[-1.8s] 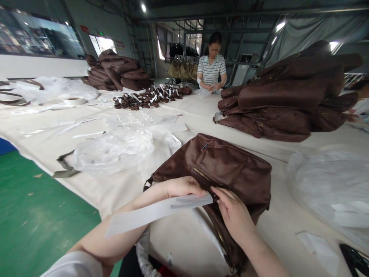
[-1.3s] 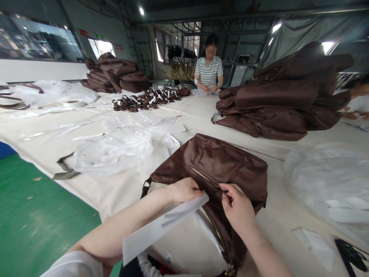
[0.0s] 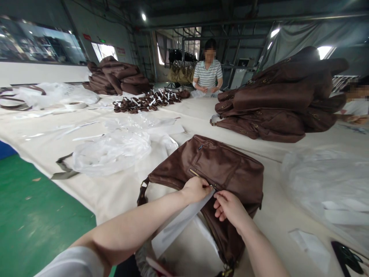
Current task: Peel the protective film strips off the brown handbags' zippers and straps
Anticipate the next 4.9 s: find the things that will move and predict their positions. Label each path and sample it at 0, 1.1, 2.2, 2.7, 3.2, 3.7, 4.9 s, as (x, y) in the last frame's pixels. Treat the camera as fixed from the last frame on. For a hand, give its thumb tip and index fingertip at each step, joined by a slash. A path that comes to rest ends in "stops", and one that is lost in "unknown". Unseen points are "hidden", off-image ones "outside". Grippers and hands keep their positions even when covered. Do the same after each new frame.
brown leather handbag: (216, 175) (214, 174) (203, 175) (205, 176) (204, 176) (210, 178) (213, 175)
white protective film strip: (183, 219) hidden (177, 215) (176, 215) (173, 218) hidden (172, 212)
piece of clear tape: hidden hidden outside outside outside hidden (209, 195)
left hand: (212, 187)/(209, 194) (210, 199)/(212, 196) (209, 191)/(208, 197) (209, 190)/(208, 198) (209, 192)/(208, 198) (207, 193)/(209, 201) (208, 187)/(205, 194)
right hand: (216, 195)/(214, 197) (211, 187)/(214, 196) outside outside outside unknown

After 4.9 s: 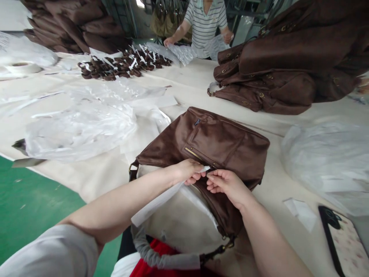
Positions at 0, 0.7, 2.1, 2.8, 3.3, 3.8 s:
white protective film strip: (167, 195) (167, 202) (208, 172) (165, 195) (176, 217) (188, 211)
left hand: (207, 167)/(203, 175) (207, 168)/(206, 178) (204, 171)/(203, 173) (206, 181)/(207, 185) (206, 187)/(207, 201) (208, 180)/(203, 195)
right hand: (205, 176)/(206, 177) (205, 171)/(207, 179) (209, 173)/(208, 181) (205, 172)/(207, 184) (207, 174)/(211, 184) (223, 168)/(214, 176)

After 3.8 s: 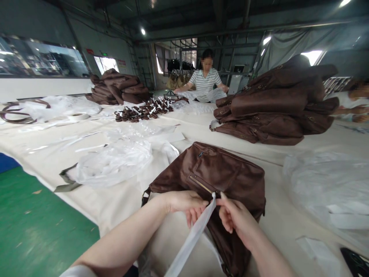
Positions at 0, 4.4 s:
brown leather handbag: (214, 180) outside
white protective film strip: (193, 237) outside
left hand: (210, 204)/(207, 220) (165, 168)/(163, 173)
right hand: (222, 193)/(217, 203) (246, 148)/(250, 148)

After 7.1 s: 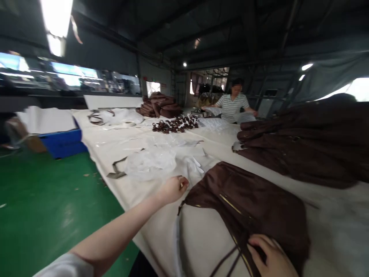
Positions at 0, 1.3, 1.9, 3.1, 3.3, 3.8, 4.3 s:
brown leather handbag: hidden (239, 202) (242, 198) (244, 201) (249, 200) (249, 200) (245, 199)
white protective film strip: hidden outside (263, 249) (201, 225) stops
left hand: (189, 184)/(189, 187) (244, 217)/(245, 217) (256, 242)/(275, 233) (244, 234)/(236, 229) (245, 238)/(237, 231) (246, 238)/(237, 231) (246, 235)/(236, 227)

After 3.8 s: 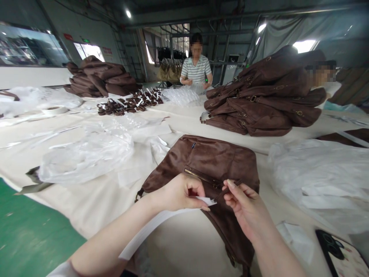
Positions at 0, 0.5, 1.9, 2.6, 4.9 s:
white protective film strip: (163, 218) (162, 216) (160, 240) (162, 237) (193, 214)
left hand: (209, 210)/(202, 204) (209, 207)/(201, 201) (211, 201)/(199, 206) (210, 199)/(204, 206) (213, 190)/(217, 189)
right hand: (229, 183)/(226, 184) (227, 184)/(225, 185) (224, 182)/(218, 190) (222, 190)/(222, 189) unknown

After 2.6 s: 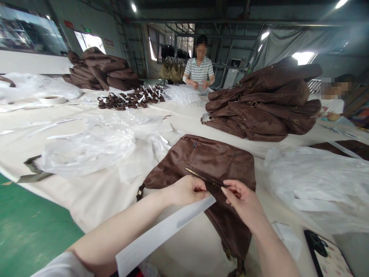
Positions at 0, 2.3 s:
white protective film strip: (164, 229) (191, 211)
left hand: (211, 197)/(205, 202) (212, 189)/(215, 188)

